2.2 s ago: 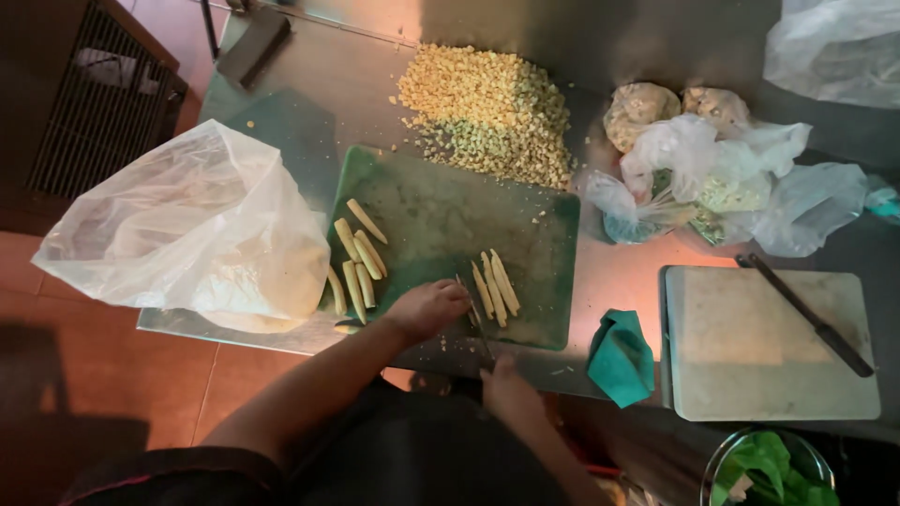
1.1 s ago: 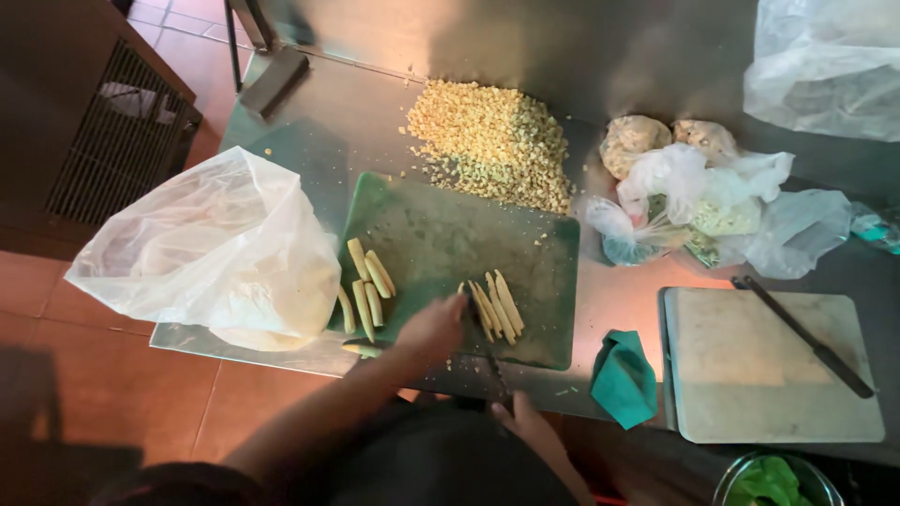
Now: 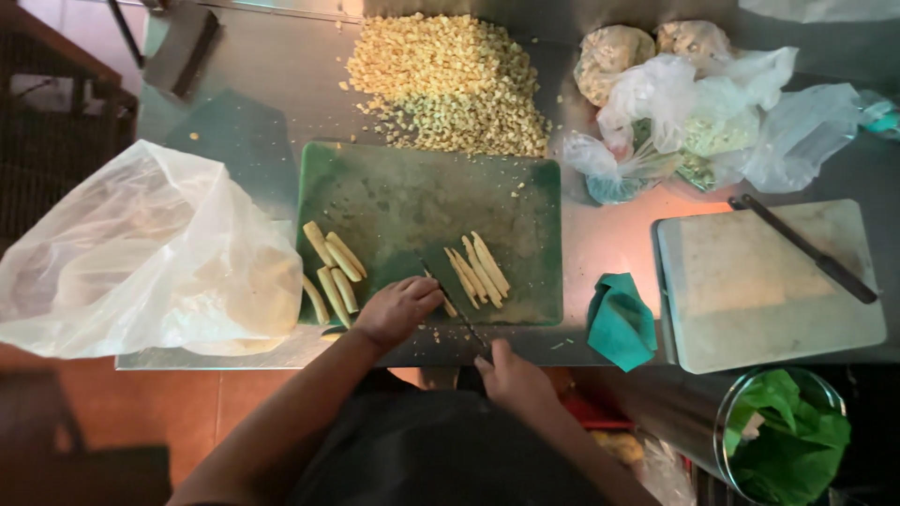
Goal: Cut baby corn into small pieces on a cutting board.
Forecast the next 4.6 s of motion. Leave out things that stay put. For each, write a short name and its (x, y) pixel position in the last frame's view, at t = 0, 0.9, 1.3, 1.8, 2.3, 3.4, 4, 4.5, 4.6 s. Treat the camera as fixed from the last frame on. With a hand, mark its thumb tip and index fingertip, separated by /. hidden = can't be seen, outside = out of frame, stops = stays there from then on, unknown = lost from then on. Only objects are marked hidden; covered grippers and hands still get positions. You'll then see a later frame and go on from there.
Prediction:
black-handled kitchen knife: (457, 309) (464, 305) (458, 307) (501, 298) (471, 319) (456, 322) (476, 314) (465, 309) (465, 306)
baby corn cob: (319, 243) (319, 243) (319, 243) (319, 243) (319, 243) (308, 242) (306, 238) (418, 290) (419, 293)
left hand: (424, 311)/(440, 297) (429, 311)/(448, 296) (433, 310)/(453, 296) (437, 285)/(450, 280) (409, 295)/(417, 278) (357, 271)/(374, 247) (292, 246)/(299, 242) (410, 313)/(424, 289) (407, 316)/(424, 293)
right hand: (480, 361)/(499, 355) (478, 346)/(494, 343) (475, 357)/(492, 355) (505, 358)/(520, 358) (484, 368)/(501, 361) (474, 361)/(492, 359) (491, 362)/(507, 357) stops

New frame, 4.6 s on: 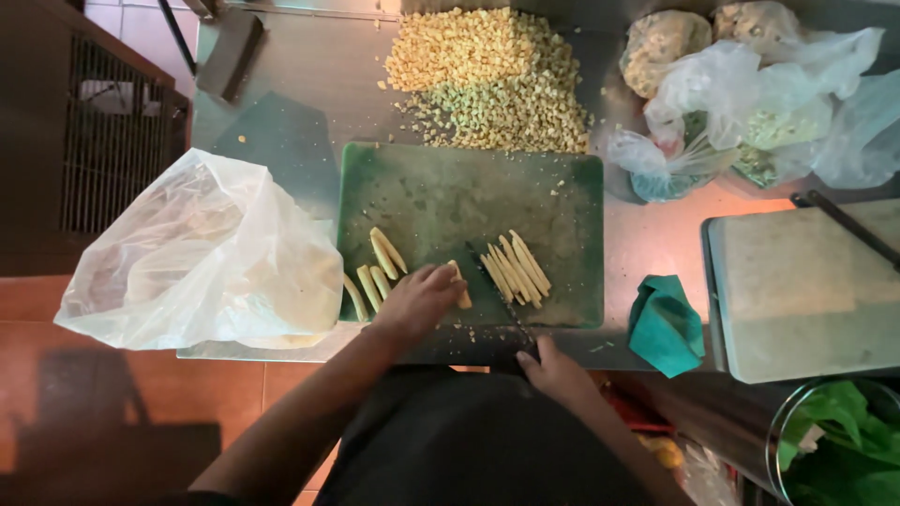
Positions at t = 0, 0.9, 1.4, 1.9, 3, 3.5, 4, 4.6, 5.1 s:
black-handled kitchen knife: (502, 295) (499, 305) (495, 289) (491, 279) (494, 305) (487, 289) (550, 269) (585, 290) (541, 272)
bunch of cut baby corn: (516, 268) (516, 268) (516, 268) (516, 268) (516, 268) (516, 268) (515, 262) (500, 260) (496, 263)
baby corn cob: (458, 284) (486, 286) (487, 281) (491, 282) (459, 283) (481, 278) hidden hidden hidden
left hand: (445, 305)/(462, 282) (469, 302)/(483, 288) (469, 303)/(484, 290) (471, 301)/(487, 288) (445, 307)/(456, 293) (463, 296)/(479, 280) (481, 313)/(510, 261) (501, 296)/(518, 265) (494, 302)/(503, 233)
right hand: (521, 355)/(538, 349) (506, 346)/(523, 343) (510, 339)/(526, 341) (510, 336)/(527, 336) (505, 350)/(521, 340) (508, 347)/(526, 346) (545, 344)/(553, 348) (577, 362)/(585, 355) (549, 338)/(562, 323)

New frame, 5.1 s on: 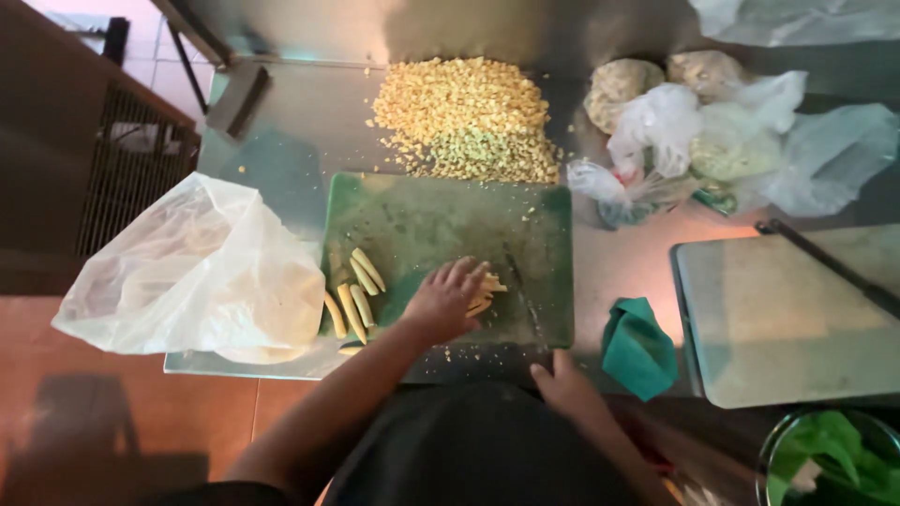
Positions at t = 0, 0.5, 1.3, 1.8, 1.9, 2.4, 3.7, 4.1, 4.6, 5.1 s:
black-handled kitchen knife: (526, 302) (516, 322) (496, 301) (502, 321) (498, 319) (486, 290) (479, 295) (479, 277) (474, 286) (471, 303)
left hand: (479, 328)/(484, 262) (473, 317)/(471, 263) (468, 322)/(474, 274) (470, 314)/(469, 307) (470, 315)/(469, 307) (470, 322)/(470, 305) (471, 310)/(472, 302) (460, 309)/(458, 299) (453, 310)/(456, 307) (455, 308)/(457, 307)
right hand: (536, 366)/(549, 352) (514, 372)/(531, 365) (517, 360)/(532, 347) (515, 383)/(533, 382) (507, 375)/(524, 374) (499, 361)/(517, 355) (486, 357)/(507, 351) (496, 340)/(515, 342) (485, 355)/(503, 360) (478, 360)/(499, 357)

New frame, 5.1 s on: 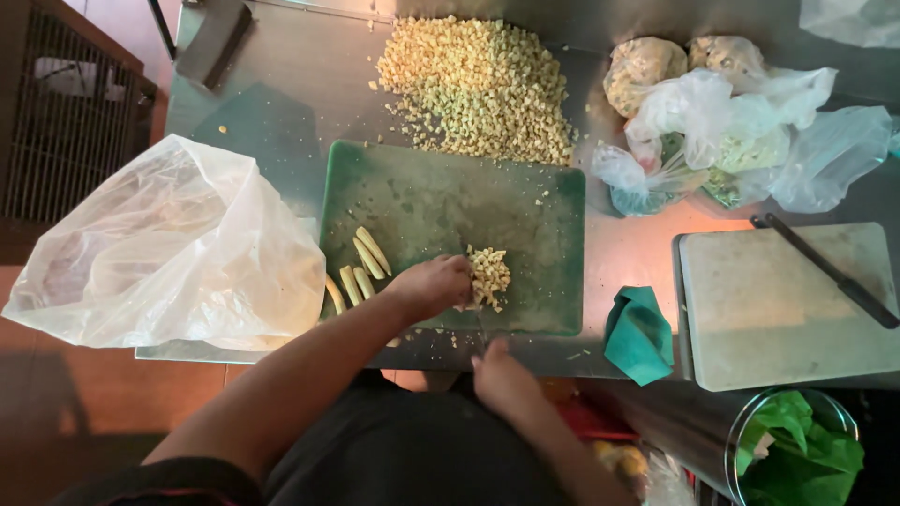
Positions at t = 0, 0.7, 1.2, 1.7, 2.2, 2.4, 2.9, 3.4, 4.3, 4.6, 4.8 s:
black-handled kitchen knife: (472, 295) (473, 280) (471, 280) (467, 297) (459, 279) (467, 285) (455, 293) (459, 281) (460, 296) (514, 230) (503, 249)
left hand: (458, 300)/(460, 300) (452, 296)/(451, 291) (449, 293)/(451, 292) (451, 294)/(455, 290) (449, 299)/(453, 296) (442, 293)/(440, 290) (446, 292)/(444, 288) (441, 290)/(439, 288) (423, 299)/(431, 296) (421, 295)/(420, 288) (403, 308)/(402, 297)
right hand: (477, 355)/(498, 351) (483, 340)/(503, 347) (480, 346)/(500, 343) (470, 348)/(491, 344) (471, 340)/(491, 339) (479, 355)/(501, 354) (463, 353)/(490, 341) (464, 348)/(486, 348) (466, 352)/(481, 355) (536, 306)/(551, 282) (532, 301)/(544, 276)

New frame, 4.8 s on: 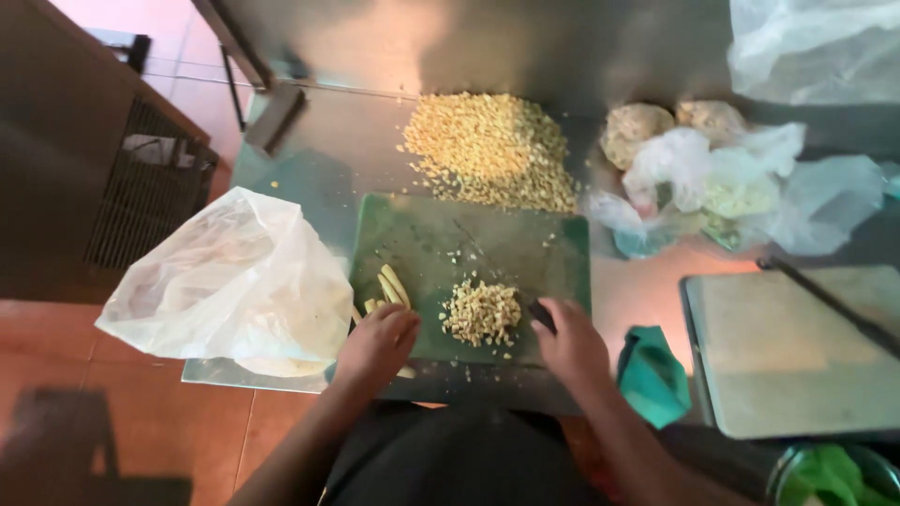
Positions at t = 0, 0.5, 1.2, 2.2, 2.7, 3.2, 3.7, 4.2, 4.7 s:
black-handled kitchen knife: (506, 278) (483, 259) hidden (504, 332) (499, 360) (499, 362) (505, 364) (509, 340) (519, 352)
bunch of cut baby corn: (481, 312) (464, 248) hidden hidden hidden hidden hidden hidden hidden
baby corn cob: (388, 290) (388, 290) (385, 314) (476, 342) (492, 352) (493, 354) (493, 349) (505, 342) (502, 340)
baby corn cob: (395, 284) (395, 284) (387, 304) (390, 213) stops
left hand: (414, 329)/(414, 320) (352, 389)/(350, 379) (372, 311)/(383, 295) (458, 344)/(470, 332) (467, 357)/(484, 342) (470, 353)/(485, 340) (468, 355)/(484, 342) (487, 358)/(503, 345) (488, 355)/(503, 344)
right hand: (535, 326)/(544, 303) (531, 283)/(527, 265) (542, 348)/(539, 327) (527, 392)/(531, 388) (520, 403)/(533, 391) (523, 417)/(542, 414) (517, 400)/(533, 402) (532, 393)/(550, 395) (530, 394)/(547, 399)

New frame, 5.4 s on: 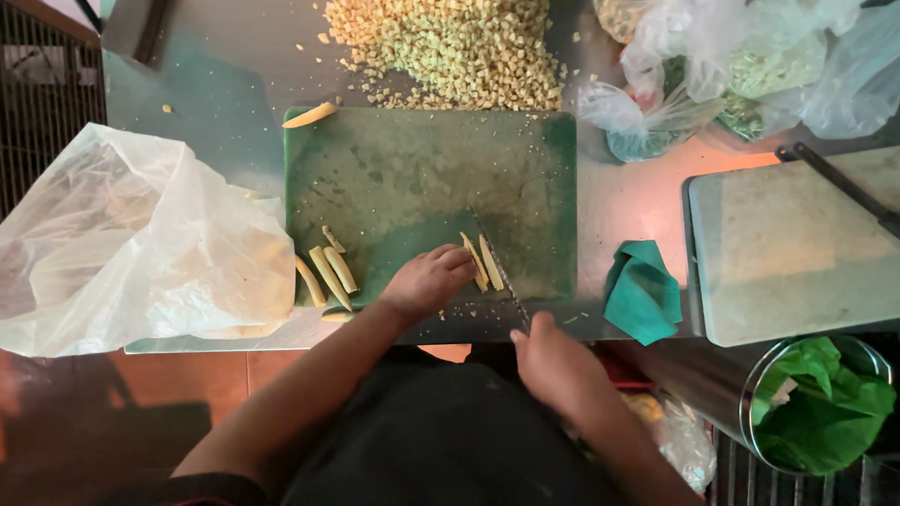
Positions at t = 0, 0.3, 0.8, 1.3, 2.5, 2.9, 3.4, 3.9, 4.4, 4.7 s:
black-handled kitchen knife: (502, 275) (488, 273) (504, 259) (502, 277) (501, 283) (503, 265) (516, 271) (481, 282) (471, 288) (462, 276)
baby corn cob: (474, 261) (472, 263) (478, 259) (480, 259) (492, 256) stops
baby corn cob: (309, 115) (309, 115) (309, 115) (309, 115) (309, 115) (309, 115) (305, 91) (462, 289) (472, 289) (473, 286)
left hand: (457, 282)/(473, 268) (456, 283)/(472, 269) (460, 285)/(474, 273) (453, 262)/(466, 252) (472, 275)/(492, 263) (425, 215)/(431, 207) (311, 99)/(316, 88) (447, 305)/(461, 282) (448, 296)/(466, 280) (449, 294)/(463, 278)
right hand: (517, 333)/(541, 338) (499, 330)/(521, 335) (511, 322)/(518, 331) (513, 333)/(528, 332) (510, 328)/(529, 331) (513, 325)/(518, 331) (526, 331)/(536, 324) (499, 328)/(514, 323) (495, 346)/(514, 340) (483, 325)/(501, 323)

